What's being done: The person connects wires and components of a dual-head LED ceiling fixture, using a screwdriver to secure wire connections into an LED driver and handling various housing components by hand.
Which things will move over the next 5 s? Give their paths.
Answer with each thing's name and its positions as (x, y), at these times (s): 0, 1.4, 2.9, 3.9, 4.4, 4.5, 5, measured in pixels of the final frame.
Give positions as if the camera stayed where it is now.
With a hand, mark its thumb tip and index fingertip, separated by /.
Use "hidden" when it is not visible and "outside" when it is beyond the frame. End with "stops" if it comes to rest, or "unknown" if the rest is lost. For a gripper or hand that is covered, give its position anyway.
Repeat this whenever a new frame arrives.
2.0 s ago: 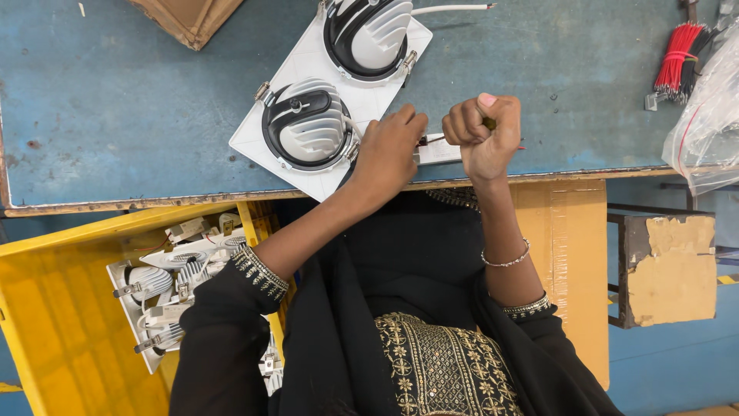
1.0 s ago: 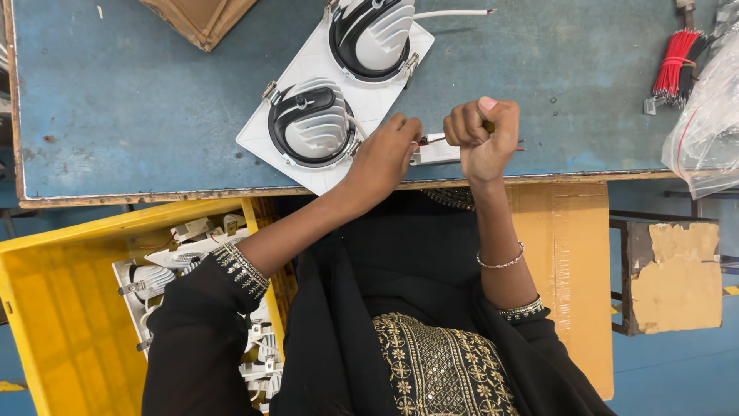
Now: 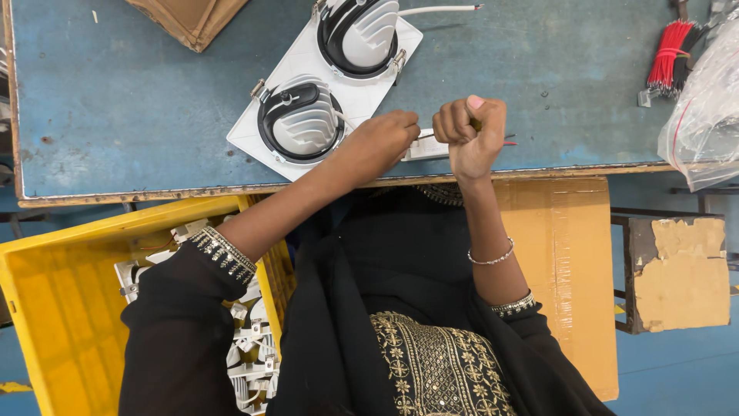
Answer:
white LED driver with red and black wires: (430, 146) (475, 123) stops
yellow-handled screwdriver: (460, 128) (542, 72) stops
clear plastic bag of parts: (707, 116) (725, 80) outside outside stops
handful of small grey terminal covers: hidden hidden outside (599, 13) (593, 18) (592, 14) (588, 11)
open brown cardboard box: (187, 17) (187, 17) (187, 17) outside outside outside outside
left hand: (405, 142)/(408, 140) (378, 143)/(390, 130) (400, 139)/(412, 131) outside outside outside outside
right hand: (478, 97)/(477, 133) outside outside (586, 10)/(596, 0) (583, 7)/outside (582, 6)/outside (578, 7)/outside

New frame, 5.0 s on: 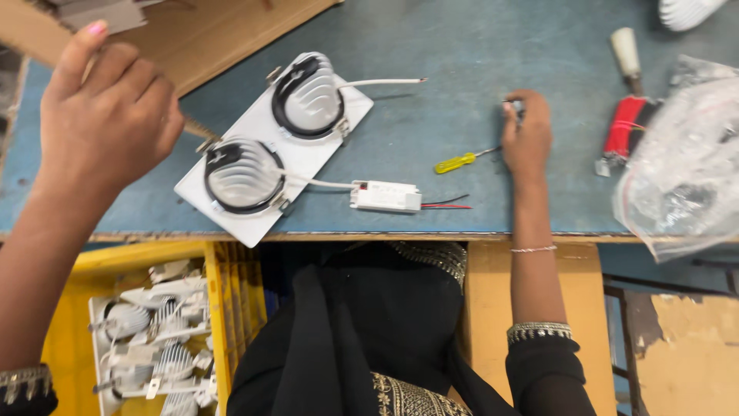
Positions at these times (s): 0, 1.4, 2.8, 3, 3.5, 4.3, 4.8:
white LED driver with red and black wires: (386, 196) (386, 196) (365, 194) (365, 191) (370, 203) (375, 211) (231, 133)
small grey terminal cover: hidden (368, 198) (375, 185) (377, 184) (375, 192) (376, 189) hidden
open brown cardboard box: (167, 35) (87, 52) stops
left hand: (162, 92)/(148, 98) (363, 212)/(364, 186) (354, 194)/(352, 179) (355, 192)/(352, 176) (363, 194)/(357, 169) (373, 194)/(366, 183) (295, 189)/(227, 148)
right hand: (509, 105)/(512, 98) (367, 211)/(371, 189) (378, 194)/(381, 180) (381, 190)/(382, 178) (381, 197)/(380, 182) (373, 206)/(376, 188) (332, 163)/(305, 162)

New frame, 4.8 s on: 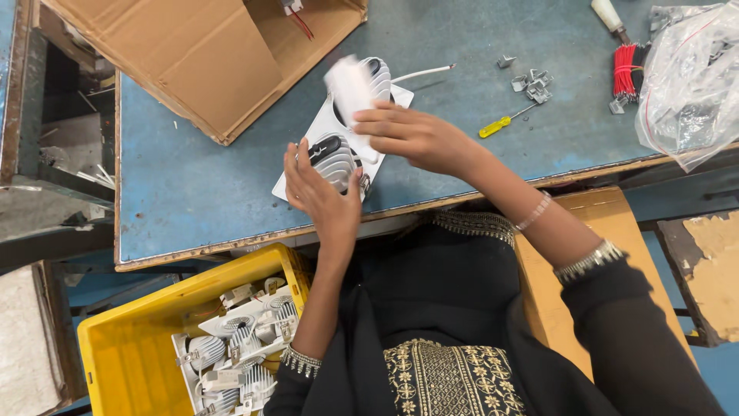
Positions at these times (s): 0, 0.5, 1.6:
white dual-head LED ceiling fixture: (343, 136) (338, 137) (318, 130)
white LED driver with red and black wires: (352, 92) (334, 121) (334, 121)
left hand: (362, 171)/(307, 143) (332, 163)/(287, 131) (439, 147)/(445, 131)
right hand: (393, 137)/(374, 138) (426, 121)/(420, 100) (450, 141)/(448, 142)

